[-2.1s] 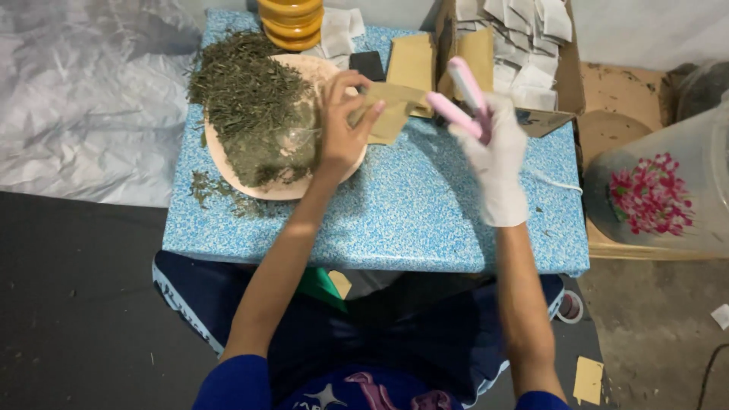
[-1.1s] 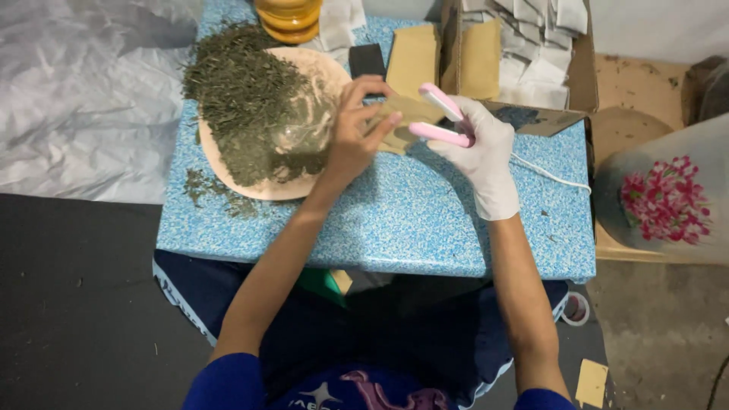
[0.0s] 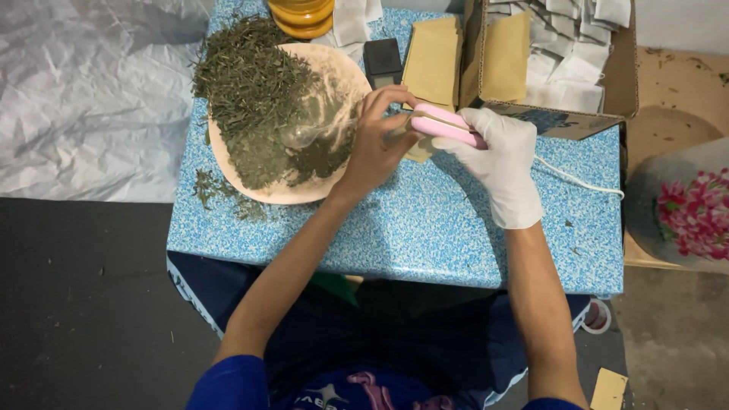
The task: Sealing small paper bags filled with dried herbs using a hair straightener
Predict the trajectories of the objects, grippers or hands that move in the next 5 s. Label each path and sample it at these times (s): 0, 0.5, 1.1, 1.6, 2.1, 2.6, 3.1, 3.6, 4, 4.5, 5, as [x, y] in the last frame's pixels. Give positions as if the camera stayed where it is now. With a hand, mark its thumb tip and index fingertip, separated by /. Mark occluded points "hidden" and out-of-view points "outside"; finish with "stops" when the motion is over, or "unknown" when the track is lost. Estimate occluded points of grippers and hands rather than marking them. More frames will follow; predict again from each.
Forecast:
small brown paper bag: [424, 139] [417, 148] [423, 149] [422, 149] [426, 152] [426, 156] [426, 158] [430, 162] [435, 158] stops
pink hair straightener: [451, 128] [445, 136] [445, 132] [444, 131] [450, 137] [451, 140] [453, 141] [461, 140] [465, 139] [469, 138] [474, 136]
left hand: [428, 132]/[426, 126] [436, 143]/[432, 122] [435, 143]/[432, 124] [440, 140]/[434, 119] [446, 147]/[440, 127] [445, 152]/[440, 129] [449, 154]/[441, 132] [443, 154]/[438, 147] [447, 151]/[444, 147] [445, 146]/[444, 145] [444, 144]/[440, 146]
right hand: [431, 142]/[458, 123] [424, 150]/[446, 129] [469, 122]/[470, 125] [464, 114]/[474, 128] [471, 111]/[482, 127] [475, 114]/[478, 130] [469, 121]/[477, 131] [482, 117]/[481, 131] [495, 114]/[483, 131] [508, 114]/[485, 132] [513, 111]/[489, 129]

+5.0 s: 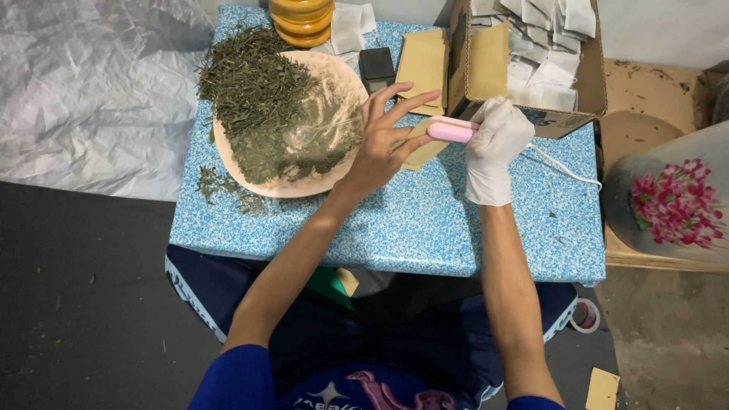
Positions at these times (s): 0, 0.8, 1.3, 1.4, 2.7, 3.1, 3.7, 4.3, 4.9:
small brown paper bag: [425, 147] [421, 139] [417, 135] [418, 133] [423, 146] [426, 150] [423, 165] [419, 166] [421, 150]
pink hair straightener: [462, 132] [468, 129] [475, 126] [477, 126] [469, 127] [456, 140] [444, 146] [441, 146] [446, 140]
left hand: [435, 137]/[432, 140] [430, 130]/[424, 139] [425, 124]/[420, 133] [423, 123]/[419, 132] [428, 136]/[428, 137] [436, 147]/[434, 143] [444, 165]/[425, 137] [442, 162]/[428, 148] [447, 150]/[437, 149]
right hand: [496, 107]/[475, 126] [507, 105]/[484, 125] [518, 103]/[489, 125] [521, 103]/[490, 125] [491, 108]/[478, 126] [483, 122]/[465, 132] [464, 130]/[460, 140] [475, 121]/[458, 141] [481, 116]/[461, 129]

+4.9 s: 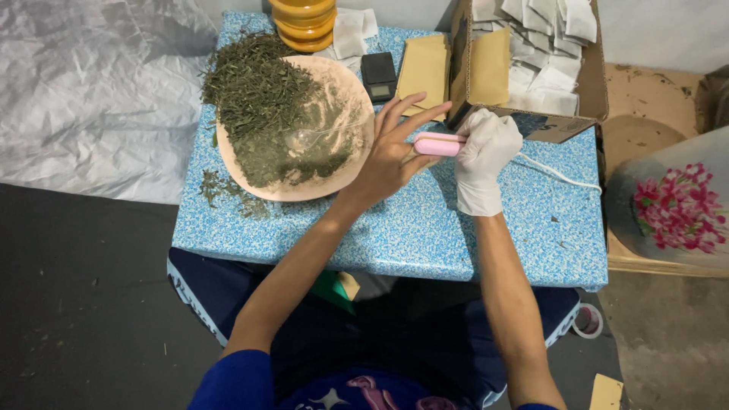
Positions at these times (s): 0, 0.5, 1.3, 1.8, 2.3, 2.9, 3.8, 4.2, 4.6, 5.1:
small brown paper bag: [424, 156] [422, 150] [420, 142] [416, 139] [398, 128] [403, 137] [416, 143] [409, 144] [417, 142] [425, 152]
pink hair straightener: [449, 146] [452, 143] [459, 141] [478, 138] [481, 132] [467, 133] [455, 137] [455, 138] [463, 134] [450, 137]
left hand: [449, 156]/[439, 155] [448, 156]/[449, 145] [445, 153]/[444, 139] [430, 135]/[426, 136] [405, 119]/[404, 103] [408, 128]/[406, 126] [418, 138]/[416, 135] [419, 139]/[413, 139] [417, 136]/[407, 142] [426, 145]/[418, 142]
right hand: [483, 122]/[464, 134] [493, 116]/[466, 135] [501, 115]/[473, 134] [522, 113]/[489, 128] [520, 116]/[492, 126] [497, 121]/[480, 129] [477, 119]/[467, 132] [480, 120]/[469, 135] [492, 118]/[475, 131] [479, 121]/[464, 135]

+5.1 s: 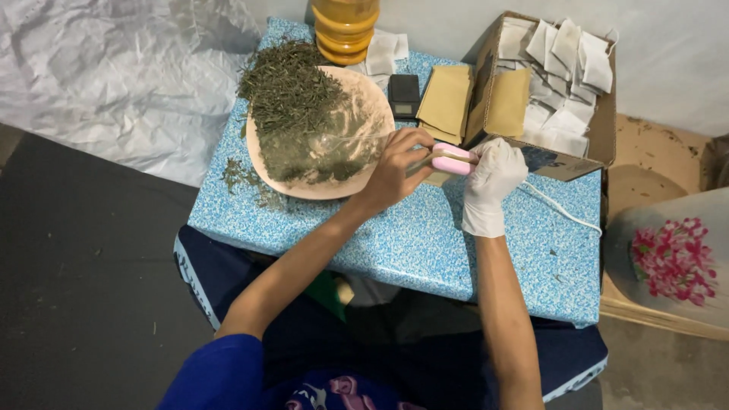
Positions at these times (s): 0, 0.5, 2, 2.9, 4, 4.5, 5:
small brown paper bag: [437, 171] [436, 170] [428, 186] [438, 175] [436, 167] [437, 163] [439, 162]
pink hair straightener: [462, 161] [461, 159] [451, 173] [462, 168] [471, 163] [477, 161] [488, 160]
left hand: [439, 165]/[433, 161] [439, 163]/[436, 160] [453, 184]/[433, 171] [446, 172]/[445, 168] [447, 165]/[434, 164] [447, 161]/[437, 162] [445, 156]/[434, 157]
right hand: [492, 149]/[476, 161] [486, 150]/[476, 160] [476, 156]/[468, 167] [489, 151]/[475, 164] [496, 144]/[481, 160] [519, 142]/[485, 159] [537, 144]/[495, 159]

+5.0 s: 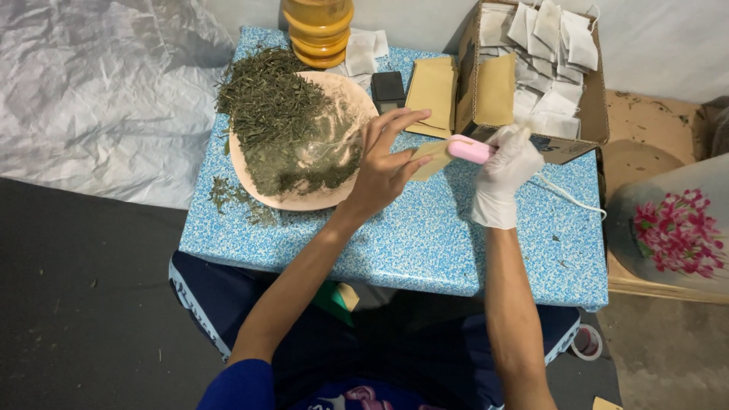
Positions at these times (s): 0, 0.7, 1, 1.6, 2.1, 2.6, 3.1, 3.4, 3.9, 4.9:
small brown paper bag: [429, 161] [405, 147] [412, 149] [407, 142] [405, 141] [423, 155] [417, 159] [417, 159] [414, 162] [418, 167]
pink hair straightener: [480, 153] [521, 153] [490, 143] [479, 136] [481, 133] [469, 141] [448, 152] [448, 152] [446, 155] [438, 156]
left hand: [436, 155]/[425, 156] [402, 138]/[387, 155] [409, 139]/[400, 154] [401, 132]/[401, 140] [400, 133]/[398, 139] [415, 146]/[412, 147] [412, 148]/[413, 144] [416, 150]/[413, 151] [411, 159]/[421, 146] [429, 159]/[425, 140]
right hand: [529, 131]/[486, 150] [566, 140]/[538, 151] [494, 132]/[495, 141] [437, 138]/[526, 109] [441, 136]/[505, 107] [439, 149]/[471, 122] [422, 166]/[448, 145] [418, 165]/[447, 137] [415, 165]/[444, 152] [461, 149]/[461, 153]

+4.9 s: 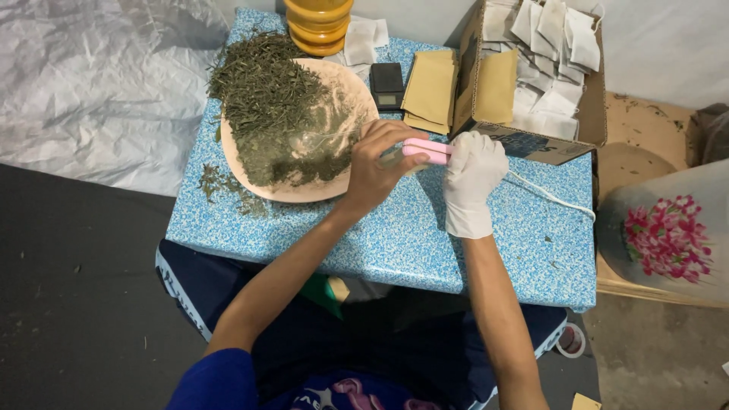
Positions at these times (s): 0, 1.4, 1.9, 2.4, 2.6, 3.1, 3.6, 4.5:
small brown paper bag: [416, 163] [416, 160] [418, 164] [417, 158] [419, 156] [416, 154] [414, 145] [400, 138]
pink hair straightener: [436, 153] [450, 150] [448, 151] [453, 148] [455, 148] [460, 147] [471, 145] [492, 146]
left hand: [428, 155]/[425, 136] [431, 160]/[420, 148] [428, 148]/[416, 153] [427, 147]/[415, 153] [425, 144]/[415, 151] [419, 140]/[412, 146] [411, 134]/[402, 141] [389, 127]/[382, 140]
right hand: [460, 147]/[459, 150] [466, 140]/[467, 153] [464, 137]/[465, 152] [471, 136]/[470, 151] [471, 136]/[471, 151] [475, 136]/[477, 151] [491, 137]/[491, 146] [524, 135]/[499, 147]

